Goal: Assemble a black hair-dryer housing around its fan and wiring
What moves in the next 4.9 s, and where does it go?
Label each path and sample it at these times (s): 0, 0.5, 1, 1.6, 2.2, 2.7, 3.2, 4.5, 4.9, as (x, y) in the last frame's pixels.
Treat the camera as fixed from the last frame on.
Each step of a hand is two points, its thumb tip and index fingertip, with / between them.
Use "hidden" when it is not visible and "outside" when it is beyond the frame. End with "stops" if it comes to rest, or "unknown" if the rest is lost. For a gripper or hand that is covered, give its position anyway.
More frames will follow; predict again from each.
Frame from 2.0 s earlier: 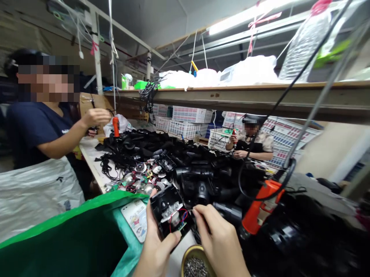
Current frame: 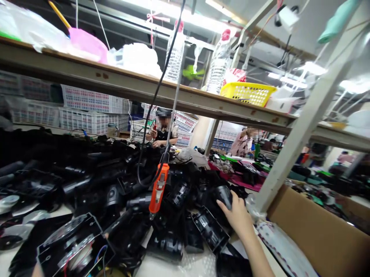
black housing half with fan and wiring: (76, 258) (83, 256) (98, 268) outside outside outside outside outside outside
black housing cover half: (222, 198) (163, 246) (112, 255) (122, 259) (113, 271) outside (118, 275) outside outside
right hand: (222, 198)/(231, 191) outside/(174, 212) (104, 267)/(126, 219) (117, 264)/(134, 225) outside/(123, 233) outside/(111, 241) (112, 271)/(126, 231) (103, 267)/(118, 230) (105, 269)/(116, 234)

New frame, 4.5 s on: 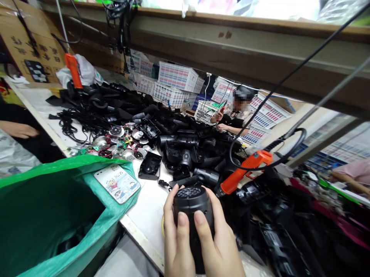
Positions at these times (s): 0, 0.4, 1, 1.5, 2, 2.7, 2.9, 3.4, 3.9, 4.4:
black housing half with fan and wiring: (186, 225) (187, 226) (185, 246) (194, 230) (184, 222) (183, 217) (186, 220) outside outside (236, 260)
black housing cover half: (199, 223) (200, 225) (199, 243) (204, 226) (191, 217) (190, 212) (192, 214) outside outside (235, 243)
left hand: (177, 204)/(174, 187) (181, 206)/(178, 189) (196, 240)/(162, 196) (211, 227)/(182, 186) (197, 206)/(178, 191) (177, 196)/(190, 192) (176, 197)/(190, 192) (231, 275)/(230, 252) outside (218, 217)/(222, 224)
right hand: (198, 208)/(201, 188) (200, 211)/(199, 189) (204, 245)/(202, 194) (232, 211)/(212, 202) (203, 223)/(202, 196) (211, 243)/(209, 238) (217, 243)/(213, 237) (292, 248)/(251, 241) outside (286, 261)/(252, 217)

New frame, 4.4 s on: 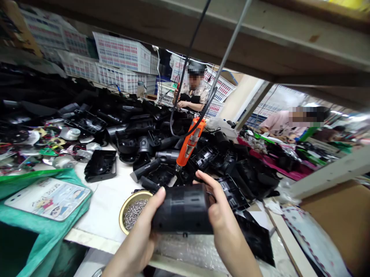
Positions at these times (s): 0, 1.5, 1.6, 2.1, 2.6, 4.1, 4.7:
black housing half with fan and wiring: (183, 218) (166, 243) (150, 244) (153, 238) (162, 235) (73, 194) (105, 201)
black housing cover half: (183, 205) (168, 236) (154, 232) (156, 227) (163, 226) (72, 189) (107, 198)
left hand: (168, 189)/(176, 193) (132, 275)/(159, 200) (115, 240)/(153, 195) (123, 207)/(157, 194) (152, 267)/(152, 201) (64, 190)/(56, 203) (100, 198)/(89, 214)
right hand: (213, 201)/(198, 178) (222, 253)/(223, 224) (213, 239)/(213, 205) (195, 215)/(191, 215) (219, 213)/(201, 189) (140, 217)/(138, 215) (144, 211)/(140, 217)

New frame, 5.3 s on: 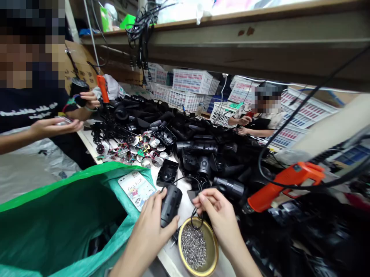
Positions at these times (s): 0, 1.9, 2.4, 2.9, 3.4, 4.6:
black housing half with fan and wiring: (169, 205) (165, 208) (164, 206) (177, 215) (164, 203) (195, 223)
black housing cover half: (172, 204) (166, 204) (165, 203) (178, 212) (165, 199) (197, 217)
left hand: (173, 214)/(167, 193) (162, 237)/(177, 194) (162, 220)/(168, 190) (174, 236)/(182, 196) (164, 227)/(161, 182) (161, 222)/(195, 211)

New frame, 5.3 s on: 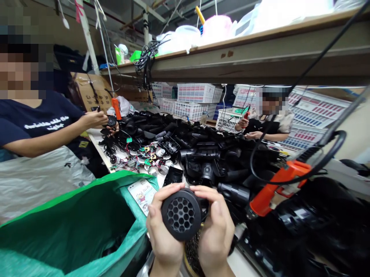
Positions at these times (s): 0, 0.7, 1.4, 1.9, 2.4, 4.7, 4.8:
black housing half with fan and wiring: (180, 215) (185, 222) (175, 233) (160, 206) (170, 195) (172, 205) (170, 203)
black housing cover half: (187, 211) (191, 217) (181, 228) (165, 201) (172, 191) (173, 202) (171, 200)
left hand: (149, 203)/(178, 189) (155, 197)/(191, 198) (140, 240)/(162, 197) (139, 197)/(159, 191) unknown
right hand: (214, 200)/(194, 196) (214, 197)/(193, 196) (187, 212)/(167, 206) (174, 215)/(170, 176) (177, 210)/(176, 180) (190, 211)/(183, 203) (186, 213)/(181, 199)

